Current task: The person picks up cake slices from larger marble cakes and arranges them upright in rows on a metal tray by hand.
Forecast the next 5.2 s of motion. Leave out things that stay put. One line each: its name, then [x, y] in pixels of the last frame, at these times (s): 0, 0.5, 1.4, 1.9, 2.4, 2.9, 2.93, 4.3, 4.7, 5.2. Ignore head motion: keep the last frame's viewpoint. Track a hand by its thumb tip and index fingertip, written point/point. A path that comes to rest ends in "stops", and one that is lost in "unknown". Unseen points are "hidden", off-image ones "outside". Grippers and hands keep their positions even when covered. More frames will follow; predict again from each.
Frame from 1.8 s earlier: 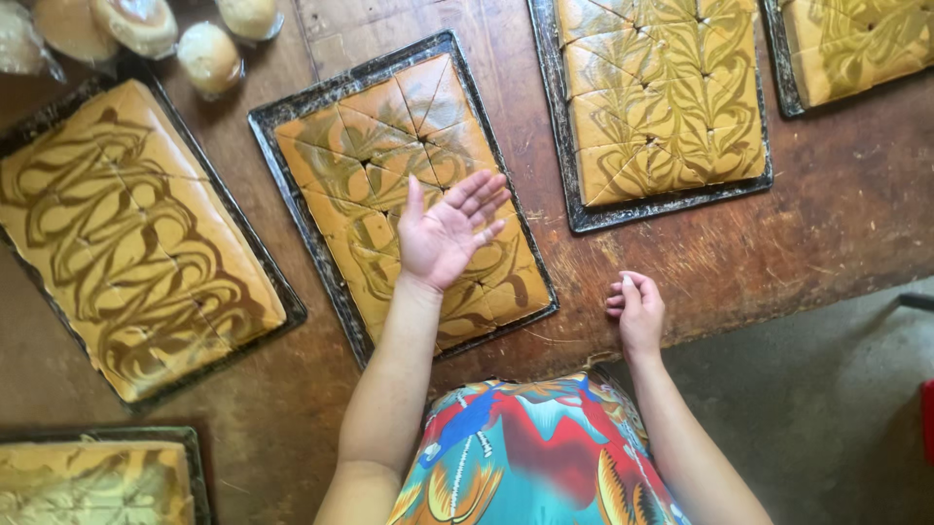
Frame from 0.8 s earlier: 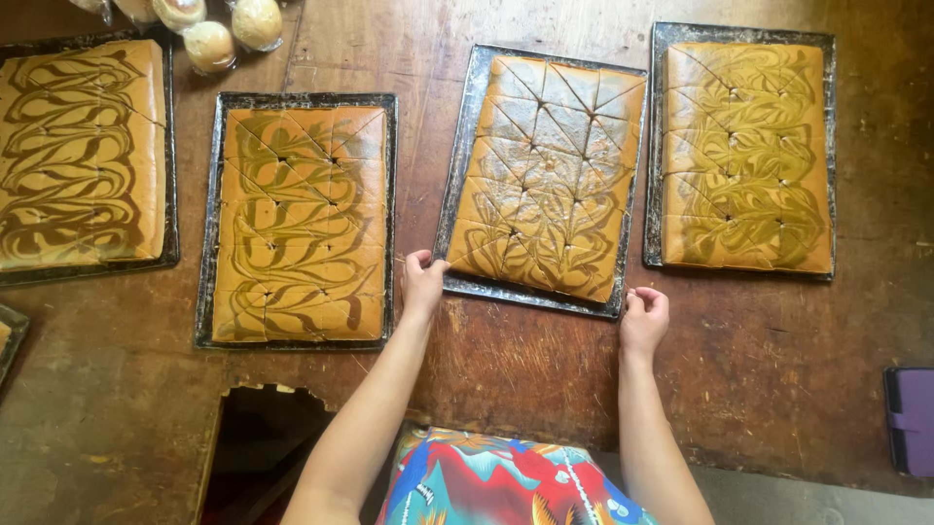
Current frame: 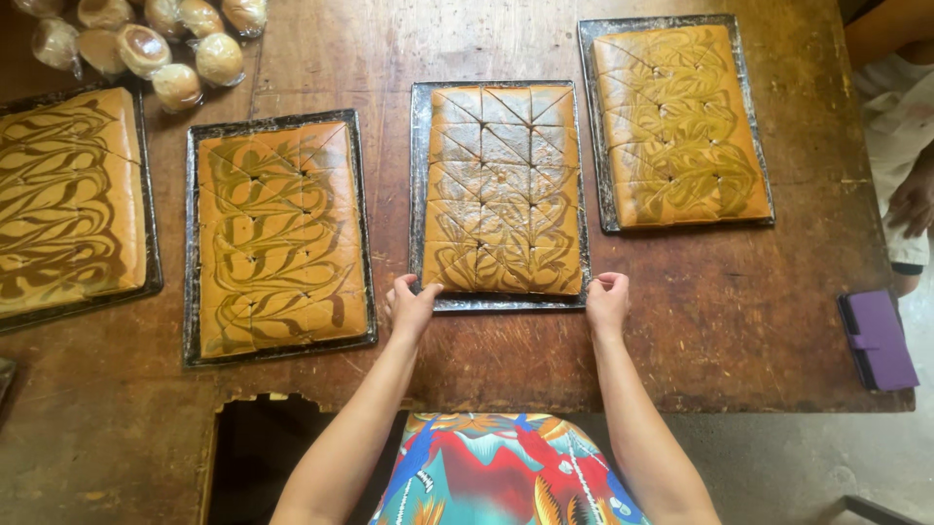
metal baking tray: [499, 195] [475, 262] [459, 209] stops
triangular cake slice: hidden hidden hidden hidden [416, 160] [394, 140] [394, 140] [412, 138] stops
triangular cake slice: hidden hidden [438, 172] [427, 151] [453, 145] [439, 155] [440, 155] [439, 144] stops
triangular cake slice: hidden hidden hidden hidden hidden hidden hidden hidden [415, 186] [381, 171]
triangular cake slice: hidden hidden hidden hidden hidden hidden hidden [415, 180] [437, 174] [425, 173]
left hand: [439, 286]/[410, 276] [411, 369]/[393, 360] [413, 192]/[413, 178] [424, 165]/[415, 158] [415, 162]/[404, 165] [414, 155]/[401, 138] [416, 155]/[401, 137] [426, 203]/[413, 190] [429, 199]/[410, 192] [385, 191]/[386, 197]
right hand: [595, 283]/[603, 278] [584, 356]/[591, 354] [432, 171]/[435, 160] [416, 151]/[426, 140] [443, 131]/[441, 121] [430, 132]/[429, 122] [430, 133]/[429, 122] [422, 193]/[423, 171] [441, 178]/[436, 164] [436, 175]/[427, 158]

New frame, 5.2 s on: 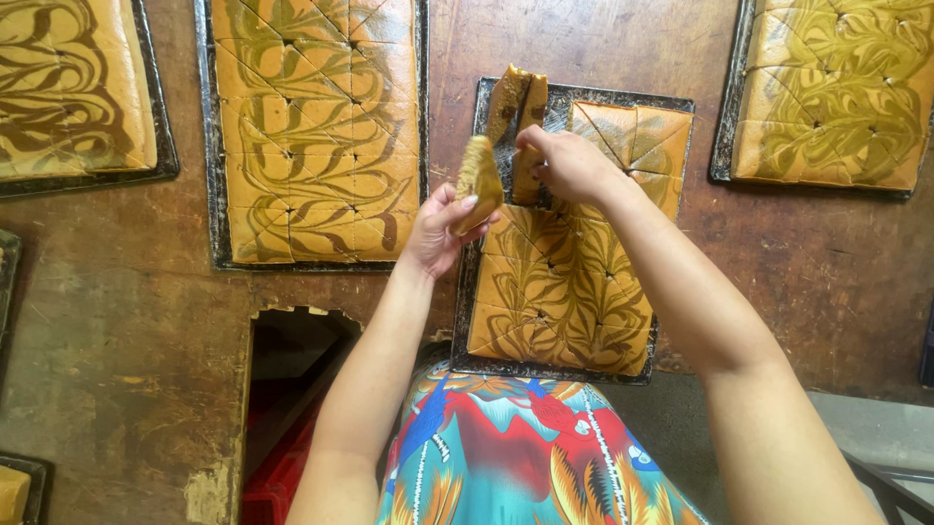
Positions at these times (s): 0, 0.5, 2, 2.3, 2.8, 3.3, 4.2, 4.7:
triangular cake slice: [477, 185] [504, 157] [507, 166] stops
triangular cake slice: hidden hidden [491, 239] [486, 207] [505, 224] stops
triangular cake slice: hidden hidden [547, 210] [529, 231] [533, 224] stops
triangular cake slice: hidden hidden hidden hidden hidden hidden [464, 273] [491, 256]
triangular cake slice: hidden hidden hidden hidden hidden [500, 267] [529, 273] [534, 275]
left hand: [471, 199]/[464, 197] [502, 182]/[491, 147] [472, 242]/[466, 234] [490, 243]/[473, 213] [505, 241]/[497, 203] [488, 281]/[488, 255] [448, 292]/[440, 278] [502, 276]/[488, 238]
right hand: [534, 169]/[524, 141] [585, 233]/[573, 218] [548, 225]/[548, 193] [535, 234]/[533, 210] [526, 280]/[522, 261] [500, 269]/[515, 259] [538, 282]/[546, 260] [561, 281]/[564, 248]

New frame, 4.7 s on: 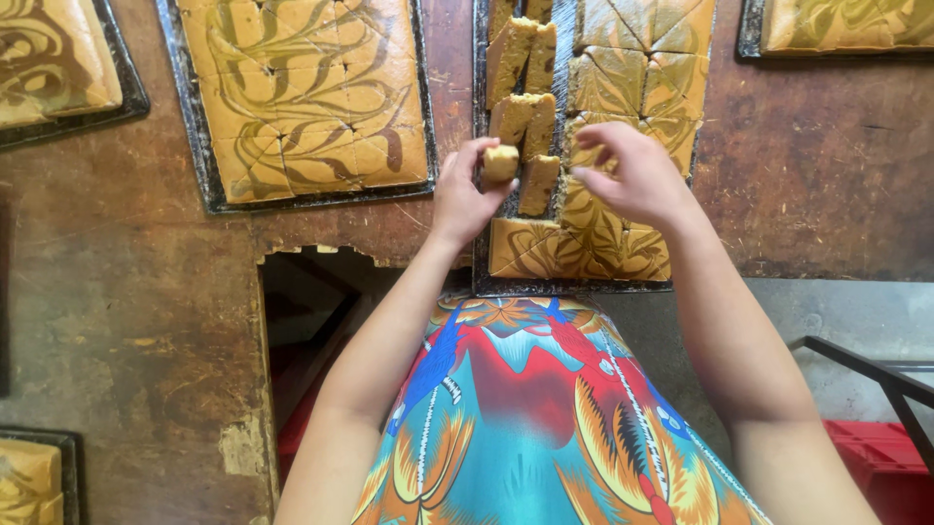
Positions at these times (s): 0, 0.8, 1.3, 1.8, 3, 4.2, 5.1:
triangular cake slice: [499, 165] [597, 59] stops
triangular cake slice: hidden hidden hidden [507, 264] [505, 220] stops
triangular cake slice: hidden [515, 248] [551, 244] [561, 241] [532, 217] stops
left hand: [513, 187]/[494, 145] [508, 288]/[514, 286] [541, 264]/[510, 262] [513, 264]/[520, 242] [512, 183]/[498, 136] outside outside
right hand: [578, 180]/[580, 142] [511, 241]/[525, 221] [565, 262]/[572, 220] [561, 254]/[578, 214] [631, 120]/[641, 97] outside [615, 23]/outside

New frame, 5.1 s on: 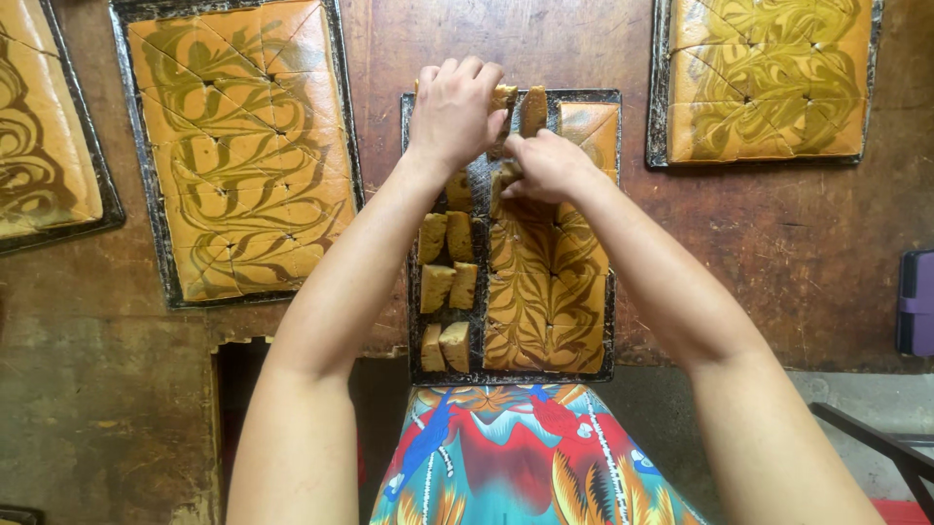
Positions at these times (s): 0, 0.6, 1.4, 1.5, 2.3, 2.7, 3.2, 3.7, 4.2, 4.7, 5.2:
triangular cake slice: hidden hidden [501, 220] [506, 218] [523, 222] [494, 212] [498, 210] [501, 246] stops
triangular cake slice: hidden hidden hidden hidden [564, 224] [528, 218] [536, 253] stops
triangular cake slice: hidden hidden hidden hidden hidden hidden hidden [503, 275] [536, 253] [545, 249] [551, 250]
left hand: [498, 111]/[493, 77] [499, 204]/[512, 172] [493, 158]/[483, 118] [495, 158]/[487, 122] [506, 239]/[521, 222] [514, 202]/[506, 187] [483, 217]/[498, 188] [482, 220]/[470, 171] [510, 273]/[508, 250] [520, 275]/[514, 244] [483, 307]/[492, 276]
right hand: [504, 196]/[516, 158] [542, 170]/[533, 152] [494, 247]/[516, 214] [503, 243]/[517, 209] [566, 247]/[579, 232] [539, 218]/[524, 186] [501, 275]/[512, 262] [509, 287]/[512, 253] [539, 280]/[544, 247] [550, 270]/[554, 245] [569, 256]/[566, 233]

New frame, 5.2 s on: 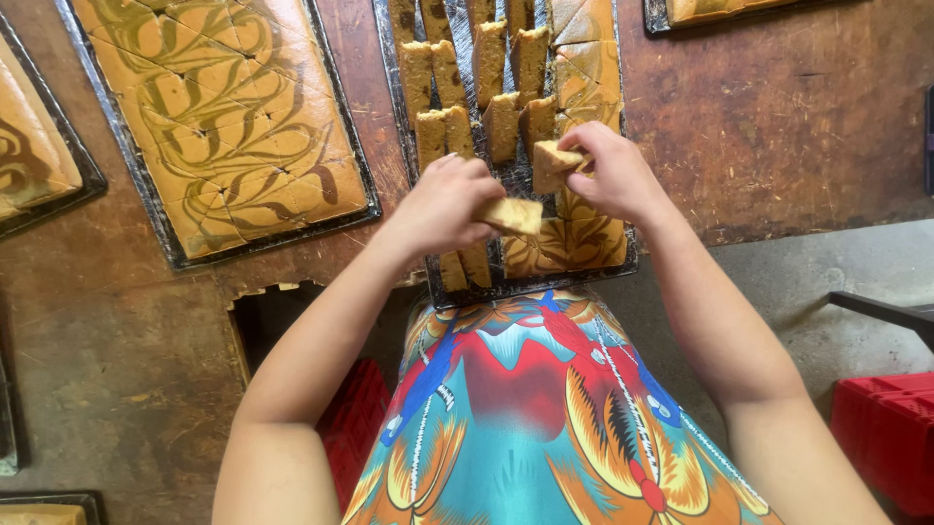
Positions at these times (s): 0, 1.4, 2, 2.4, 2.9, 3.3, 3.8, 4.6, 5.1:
triangular cake slice: [511, 216] hidden hidden hidden hidden hidden hidden [506, 188] [506, 188]
triangular cake slice: [555, 165] hidden hidden hidden hidden hidden hidden [543, 188] [543, 188]
triangular cake slice: hidden hidden hidden hidden [507, 236] [506, 270] [499, 254] [511, 259] [511, 259]
triangular cake slice: hidden hidden [540, 276] [550, 252] [539, 248] [545, 261] [547, 253] stops
triangular cake slice: hidden hidden hidden hidden hidden hidden hidden [596, 8] outside
left hand: [486, 232]/[492, 198] [553, 215]/[542, 182] [552, 290]/[553, 289] [557, 288]/[537, 284] [499, 234]/[492, 222] [510, 255]/[511, 242] [494, 250]/[511, 221] outside outside
right hand: [574, 169]/[569, 143] [673, 242]/[673, 218] [528, 264]/[523, 238] [554, 216]/[552, 197] [540, 255]/[544, 216] [552, 256]/[538, 219] [614, 276]/[612, 268] outside [633, 15]/outside

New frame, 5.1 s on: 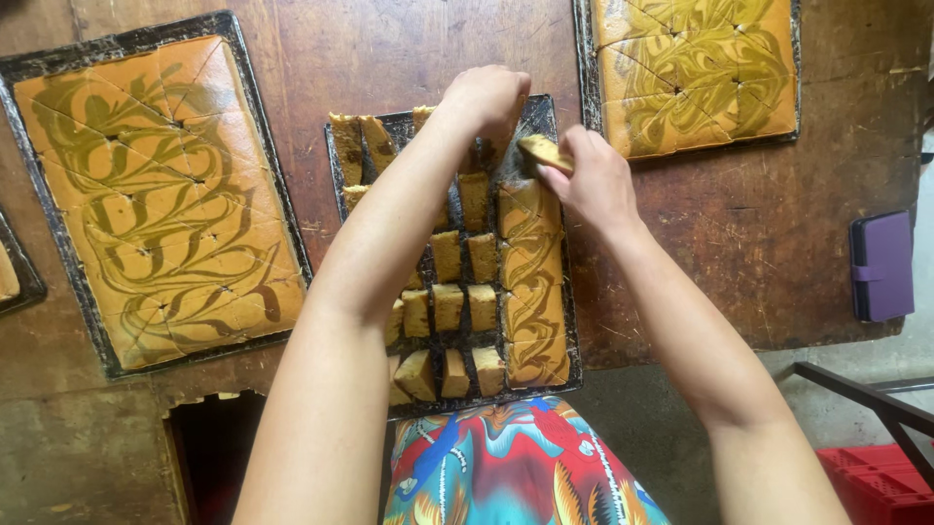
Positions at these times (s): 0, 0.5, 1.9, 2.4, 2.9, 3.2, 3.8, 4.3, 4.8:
triangular cake slice: [504, 131] [503, 144] [463, 150] stops
triangular cake slice: [544, 152] [535, 126] [494, 153] stops
triangular cake slice: hidden hidden [533, 251] [509, 239] [482, 290] stops
triangular cake slice: hidden hidden [555, 260] [582, 253] [553, 244] [498, 212] [507, 211] stops
triangular cake slice: hidden hidden hidden [496, 293] [496, 293] [496, 293] [496, 293] [509, 270] [520, 290]
triangular cake slice: hidden hidden hidden [516, 266] [516, 266] [516, 266] [516, 266] [536, 251] [550, 308]
left hand: [498, 125]/[516, 99] [497, 125]/[517, 98] [514, 258]/[531, 220] [524, 187]/[518, 167] [529, 290]/[556, 188] [498, 229]/[501, 205] [476, 214]/[480, 188] [503, 279]/[500, 271] [501, 315]/[515, 273]
right hand: [540, 172]/[565, 147] [533, 151]/[549, 153] [580, 273]/[591, 265] [622, 260]/[625, 247] [590, 234]/[568, 213] [526, 208]/[529, 198] [505, 237]/[538, 197] [523, 271]/[543, 254] [568, 321]/[573, 312]

